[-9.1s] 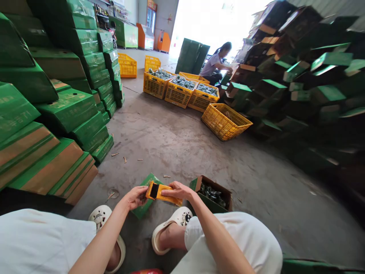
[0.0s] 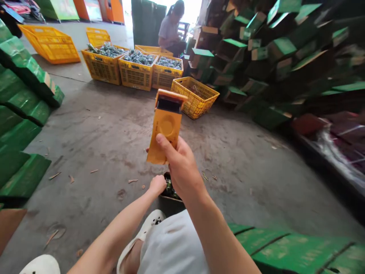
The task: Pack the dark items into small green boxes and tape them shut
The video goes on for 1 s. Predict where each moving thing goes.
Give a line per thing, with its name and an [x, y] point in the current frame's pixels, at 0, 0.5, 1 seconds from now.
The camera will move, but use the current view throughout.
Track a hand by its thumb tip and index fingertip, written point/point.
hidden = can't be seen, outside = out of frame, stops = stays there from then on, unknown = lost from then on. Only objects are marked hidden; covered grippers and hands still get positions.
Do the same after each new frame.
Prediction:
yellow tape dispenser: [165, 128] [131, 146] [133, 188]
small green box: hidden [93, 208] [59, 229]
right hand: [160, 131]/[157, 130] [124, 151]/[133, 150] [133, 200]/[132, 192]

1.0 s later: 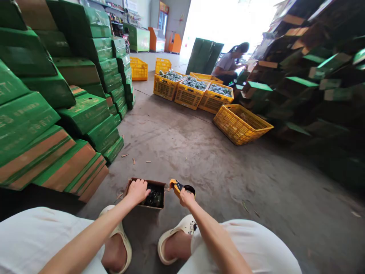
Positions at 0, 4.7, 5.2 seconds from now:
yellow tape dispenser: [181, 190] [176, 199] [176, 199]
left hand: [147, 188]/[144, 186] [138, 188]/[133, 180] [137, 191]/[132, 180]
right hand: [181, 200]/[180, 193] [151, 189]/[155, 188] [145, 183]/[147, 177]

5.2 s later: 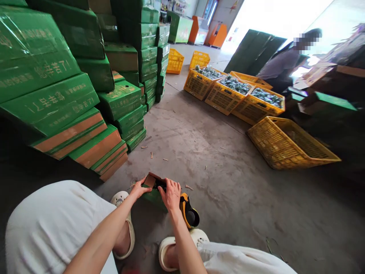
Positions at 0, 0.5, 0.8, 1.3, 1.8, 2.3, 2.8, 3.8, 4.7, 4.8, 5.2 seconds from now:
left hand: [151, 189]/[148, 177] [150, 188]/[149, 170] [149, 204]/[160, 177] [152, 202]/[159, 180] [152, 204]/[156, 182] [151, 201]/[154, 182] [149, 195]/[154, 184] [151, 199]/[154, 185] [151, 201]/[155, 185] [153, 200]/[156, 185] [151, 199]/[153, 187]
right hand: [161, 185]/[164, 179] [156, 195]/[158, 184] [153, 200]/[159, 184] [154, 201]/[162, 181] [153, 203]/[161, 184] [154, 202]/[162, 183] [155, 201]/[163, 181] [189, 196]/[192, 208] [172, 185]/[173, 184] [167, 182]/[166, 179] [147, 177]/[145, 175]

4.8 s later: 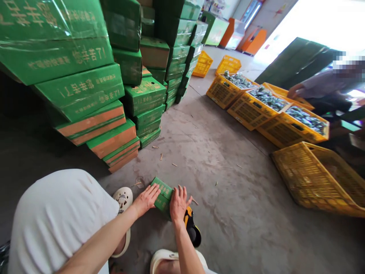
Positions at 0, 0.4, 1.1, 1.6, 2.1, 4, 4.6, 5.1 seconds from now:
yellow tape dispenser: [192, 227] [192, 227] [191, 224] [195, 212] [162, 195] [161, 197] [162, 195] [164, 198]
left hand: [154, 206]/[160, 190] [153, 204]/[157, 191] [152, 204]/[159, 190] [152, 203]/[160, 191] [154, 203]/[160, 191] [140, 175]/[141, 177] [147, 183]/[145, 180] [149, 195]/[154, 175]
right hand: [174, 191]/[173, 187] [154, 181]/[151, 178] [187, 214]/[192, 228] [193, 211]/[193, 221] [162, 194]/[167, 200] [161, 195]/[167, 203] [162, 195]/[170, 202] [162, 196]/[171, 203]

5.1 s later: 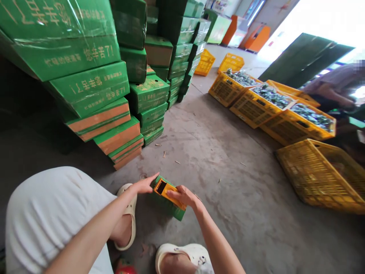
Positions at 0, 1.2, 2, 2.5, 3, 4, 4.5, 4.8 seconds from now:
yellow tape dispenser: [169, 194] [178, 204] [193, 215] [192, 214] [210, 229] [217, 234] [195, 221] [197, 215]
small green box: [168, 198] [169, 200] [173, 201] [170, 199] [171, 201] [174, 202] stops
left hand: [154, 192]/[158, 174] [155, 206]/[165, 181] [159, 205]/[171, 184] [172, 220]/[181, 193] [171, 218]/[181, 193] [171, 220]/[185, 210] [170, 218]/[185, 210] [164, 215]/[181, 201]
right hand: [167, 193]/[176, 200] [175, 202]/[182, 209] [189, 213]/[197, 223] [186, 212]/[195, 220] [205, 228]/[217, 234] [214, 237]/[223, 242] [192, 222]/[195, 216] [195, 218]/[197, 211]

